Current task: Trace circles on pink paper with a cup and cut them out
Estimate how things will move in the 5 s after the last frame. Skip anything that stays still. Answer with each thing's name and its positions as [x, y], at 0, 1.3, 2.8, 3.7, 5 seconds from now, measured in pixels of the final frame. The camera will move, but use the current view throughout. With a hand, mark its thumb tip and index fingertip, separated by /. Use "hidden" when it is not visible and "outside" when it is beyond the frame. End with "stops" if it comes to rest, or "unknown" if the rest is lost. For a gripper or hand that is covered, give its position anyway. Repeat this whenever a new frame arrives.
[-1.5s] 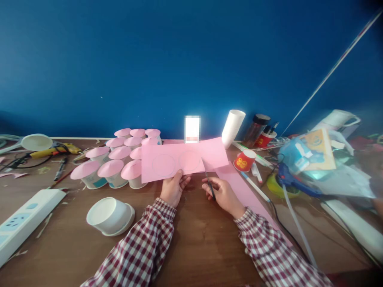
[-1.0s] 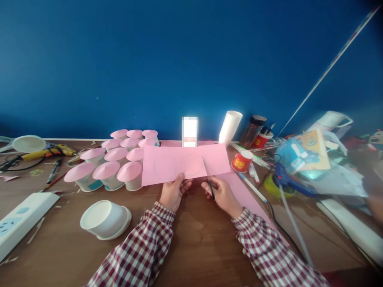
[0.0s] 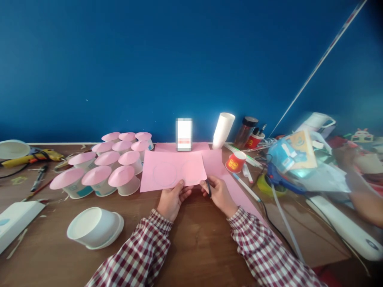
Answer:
black-handled scissors: [208, 184] [210, 183] [212, 176] [227, 166] [201, 182]
pink paper strip with traced circles: [174, 171] [179, 169] [173, 170] [193, 163] [188, 159]
left hand: [185, 181]/[185, 181] [186, 181]/[185, 180] [184, 182]/[185, 182] [176, 179]/[177, 178] [175, 176]/[176, 176]
right hand: [200, 181]/[200, 183] [203, 178]/[203, 184] [204, 176]/[204, 172] [218, 170]/[221, 163] [196, 187]/[195, 186]

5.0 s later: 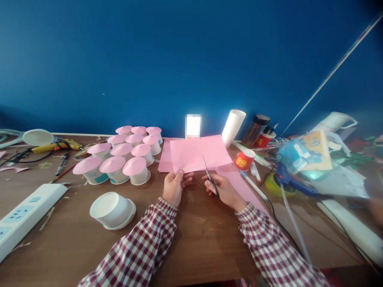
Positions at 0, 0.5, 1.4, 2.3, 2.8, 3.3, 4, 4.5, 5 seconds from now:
black-handled scissors: [209, 176] [210, 178] [213, 182] [215, 181] [216, 182] [218, 181] [217, 181] [221, 179] [228, 167]
pink paper strip with traced circles: [197, 154] [197, 154] [191, 159] [195, 160] [197, 161] [198, 163] [198, 163] [201, 166] [192, 160]
left hand: [184, 170]/[185, 169] [185, 169]/[185, 170] [186, 172]/[188, 171] [189, 174]/[191, 174] [190, 175]/[191, 175] [192, 176]/[193, 176] [193, 175]/[193, 176] [194, 178]/[196, 179] [188, 172]/[188, 173]
right hand: [204, 181]/[203, 180] [205, 180]/[203, 181] [205, 179]/[205, 179] [207, 178]/[209, 182] [208, 179]/[209, 178] [210, 178]/[209, 176] [210, 178]/[209, 175] [214, 175]/[212, 174] [222, 166]/[220, 165]

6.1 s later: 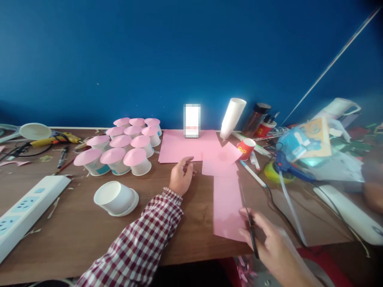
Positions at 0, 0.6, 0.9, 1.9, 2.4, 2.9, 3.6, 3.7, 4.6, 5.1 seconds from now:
black-handled scissors: [251, 230] [221, 260] [250, 239] [295, 71] [267, 109] [249, 133] [237, 149] [233, 151] [242, 151] [243, 152]
pink paper strip with traced circles: [228, 204] [212, 206] [216, 209] [257, 132] [229, 143] [208, 151] [199, 160] [198, 159] [204, 149] [211, 148]
left hand: [193, 164]/[194, 158] [190, 165]/[192, 163] [192, 167]/[194, 164] [187, 158]/[192, 160] [205, 184]/[211, 173] [174, 156]/[173, 155] [175, 155]/[174, 154] [175, 155]/[174, 154] [173, 152]/[175, 150] [190, 171]/[189, 166]
right hand: [245, 227]/[243, 211] [228, 254]/[217, 249] [239, 240]/[230, 233] [259, 85]/[263, 78] unknown

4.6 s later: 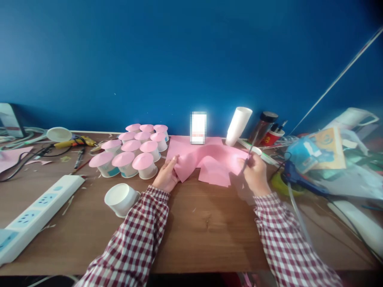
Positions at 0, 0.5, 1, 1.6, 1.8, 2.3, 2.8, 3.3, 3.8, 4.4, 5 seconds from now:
black-handled scissors: [247, 159] [249, 160] [248, 159] [248, 157] [246, 158] [245, 157] [235, 168] [216, 174] stops
pink paper strip with traced circles: [209, 155] [216, 155] [212, 159] [205, 158] [204, 161] [206, 164] [193, 152] [191, 150] [197, 154] stops
left hand: [179, 158]/[181, 156] [194, 177]/[194, 172] [184, 162]/[180, 157] [180, 158]/[177, 161] [187, 162]/[183, 162] [194, 169]/[192, 167] [181, 161]/[181, 158] [180, 160]/[181, 157] [186, 162]/[186, 160] stops
right hand: [238, 158]/[242, 151] [241, 159]/[243, 153] [238, 159]/[241, 156] [238, 158]/[241, 160] [236, 159]/[241, 161] [235, 159]/[239, 157] [228, 167]/[225, 162] [211, 179]/[209, 178] [211, 177]/[210, 177] stops

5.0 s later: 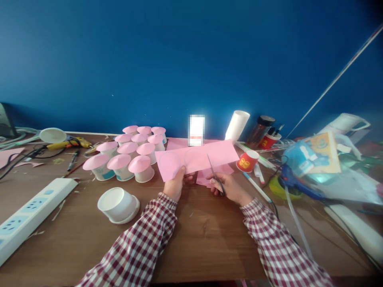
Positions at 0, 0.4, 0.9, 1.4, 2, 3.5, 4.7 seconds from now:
black-handled scissors: [215, 177] [215, 176] [215, 177] [218, 180] [219, 179] [222, 179] [233, 166]
pink paper strip with traced circles: [196, 158] [194, 158] [185, 162] [187, 164] [187, 163] [191, 166] [202, 162]
left hand: [185, 167]/[186, 165] [185, 167]/[186, 166] [185, 167]/[186, 165] [188, 168]/[189, 167] [189, 170]/[190, 169] [193, 172]/[193, 171] [190, 169]/[189, 170]
right hand: [209, 180]/[208, 180] [209, 180]/[208, 180] [208, 180]/[207, 181] [210, 177]/[210, 182] [210, 177]/[210, 181] [214, 173]/[215, 181] [222, 168]/[224, 163]

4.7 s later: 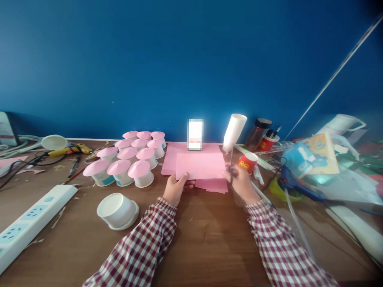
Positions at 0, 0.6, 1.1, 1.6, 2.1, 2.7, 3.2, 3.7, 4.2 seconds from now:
black-handled scissors: [231, 169] [207, 192] [207, 190] [207, 184] [207, 185] [208, 184] [209, 184] [210, 182] [212, 181]
pink paper strip with traced circles: [200, 166] [182, 157] [182, 156] [199, 162] [197, 162] [197, 162] [190, 164] [192, 167] [195, 169]
left hand: [189, 173]/[188, 174] [176, 167]/[174, 167] [176, 167]/[176, 168] [190, 172]/[188, 173] [190, 172]/[187, 171] [191, 172]/[188, 172] [192, 173]/[190, 174] [197, 175]/[195, 176] [198, 177]/[197, 178]
right hand: [220, 172]/[223, 166] [202, 197]/[201, 194] [202, 197]/[201, 197] [202, 188]/[200, 189] [201, 188]/[200, 190] [201, 187]/[201, 189] [201, 186]/[200, 187] [203, 184]/[201, 186] [205, 182]/[206, 188]

